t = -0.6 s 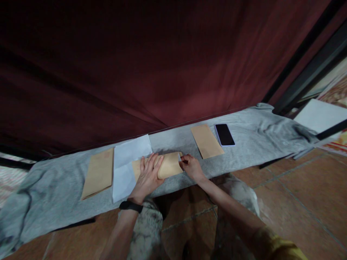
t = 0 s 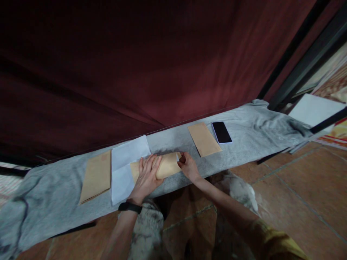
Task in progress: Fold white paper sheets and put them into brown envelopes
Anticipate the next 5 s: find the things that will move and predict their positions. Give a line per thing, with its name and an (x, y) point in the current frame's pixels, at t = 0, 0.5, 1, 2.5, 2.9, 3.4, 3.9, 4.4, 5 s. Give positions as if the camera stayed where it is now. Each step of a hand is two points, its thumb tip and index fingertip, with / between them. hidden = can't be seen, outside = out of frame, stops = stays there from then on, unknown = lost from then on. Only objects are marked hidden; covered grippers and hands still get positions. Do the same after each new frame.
brown envelope: (158, 167) (158, 166) (157, 161) (167, 142) (168, 141) (171, 146) stops
left hand: (161, 176)/(161, 157) (162, 176)/(160, 157) (162, 175)/(161, 155) (177, 159)/(178, 158) (175, 161)/(173, 162) (170, 162)/(168, 159) (170, 163)/(168, 158) (170, 165)/(165, 156) (173, 170)/(174, 164)
right hand: (179, 163)/(179, 158) (178, 162)/(178, 164) (178, 158)/(179, 161) (179, 157)/(181, 156) (181, 156)/(184, 156) (183, 156)/(186, 152) (183, 159)/(184, 152) (180, 165)/(176, 159) (181, 162)/(179, 163)

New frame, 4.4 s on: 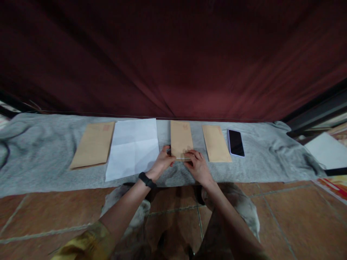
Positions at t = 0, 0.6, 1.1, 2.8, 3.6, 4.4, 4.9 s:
brown envelope: (182, 139) (182, 139) (181, 139) (181, 139) (180, 141) (181, 143) (191, 137)
left hand: (176, 159)/(173, 148) (178, 165)/(181, 160) (175, 156)/(177, 158) (181, 155)/(175, 143) (184, 158)/(180, 151) (181, 158)/(174, 146) (192, 154)/(181, 141)
right hand: (186, 162)/(184, 155) (189, 160)/(186, 159) (191, 157)/(190, 158) (186, 163)/(188, 151) (188, 158)/(184, 162) (188, 167)/(192, 154) (210, 155)/(206, 155)

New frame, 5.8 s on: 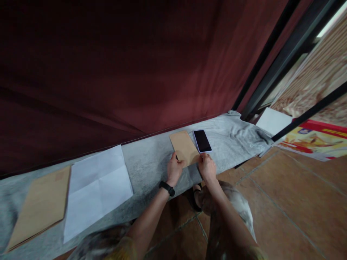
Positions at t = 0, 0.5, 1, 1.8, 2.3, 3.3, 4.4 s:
white paper sheet: (98, 188) (98, 188) (98, 188) (98, 188) (97, 188) (116, 150) (147, 171)
left hand: (184, 162)/(177, 152) (185, 167)/(184, 160) (185, 167)/(185, 163) (129, 192)/(116, 182) (132, 197)/(121, 185) (79, 163)/(85, 161) (129, 194)/(144, 182)
right hand: (202, 158)/(201, 156) (201, 158)/(201, 157) (201, 158)/(201, 158) (153, 175)/(152, 175) (120, 174)/(127, 168) (140, 145)/(144, 142) (173, 178)/(156, 178)

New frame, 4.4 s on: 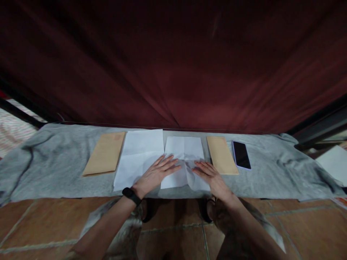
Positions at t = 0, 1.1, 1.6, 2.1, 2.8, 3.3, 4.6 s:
white paper sheet: (185, 161) (187, 148) (185, 150) (185, 147) (185, 154) (185, 150) (183, 149)
left hand: (166, 174)/(181, 169) (173, 151)/(173, 151) (172, 153)/(172, 154) (173, 153)/(173, 151) (171, 165)/(174, 163) (173, 157)/(173, 156) (169, 153)/(166, 144)
right hand: (206, 178)/(192, 171) (201, 154)/(199, 153) (202, 153)/(202, 160) (203, 150)/(202, 154) (199, 169)/(194, 167) (198, 157)/(198, 159) (198, 152)/(201, 145)

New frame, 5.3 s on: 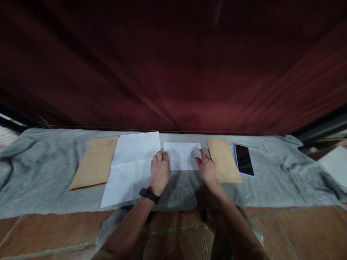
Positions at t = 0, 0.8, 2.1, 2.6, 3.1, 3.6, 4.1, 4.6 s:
stack of white paper: (133, 165) (133, 165) (133, 165) (134, 164) (126, 166) (127, 170) stops
left hand: (166, 161)/(167, 154) (185, 175)/(188, 163) (160, 165)/(168, 158) (158, 167)/(164, 167) (153, 172)/(159, 172) (168, 160)/(167, 159) (167, 161)/(165, 151) (169, 159)/(169, 157)
right hand: (198, 159)/(201, 151) (188, 159)/(189, 151) (185, 162)/(188, 152) (185, 162)/(188, 152) (185, 162)/(188, 152) (185, 162)/(188, 152) (187, 161)/(191, 151) (195, 159)/(199, 148)

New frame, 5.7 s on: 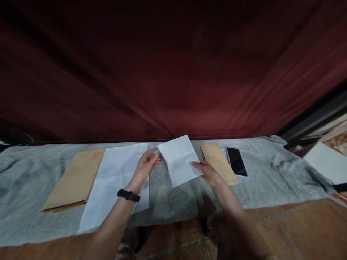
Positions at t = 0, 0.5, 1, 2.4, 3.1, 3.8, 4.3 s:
white paper sheet: (180, 160) (178, 168) (179, 175) (180, 173) (180, 174) (181, 170) (180, 168)
left hand: (161, 156)/(157, 152) (168, 175)/(165, 162) unknown
right hand: (191, 165)/(189, 165) (190, 171)/(190, 165) (176, 179)/(173, 169) (183, 178)/(182, 167) (183, 179)/(181, 167) (201, 185)/(187, 175) (190, 176)/(188, 176)

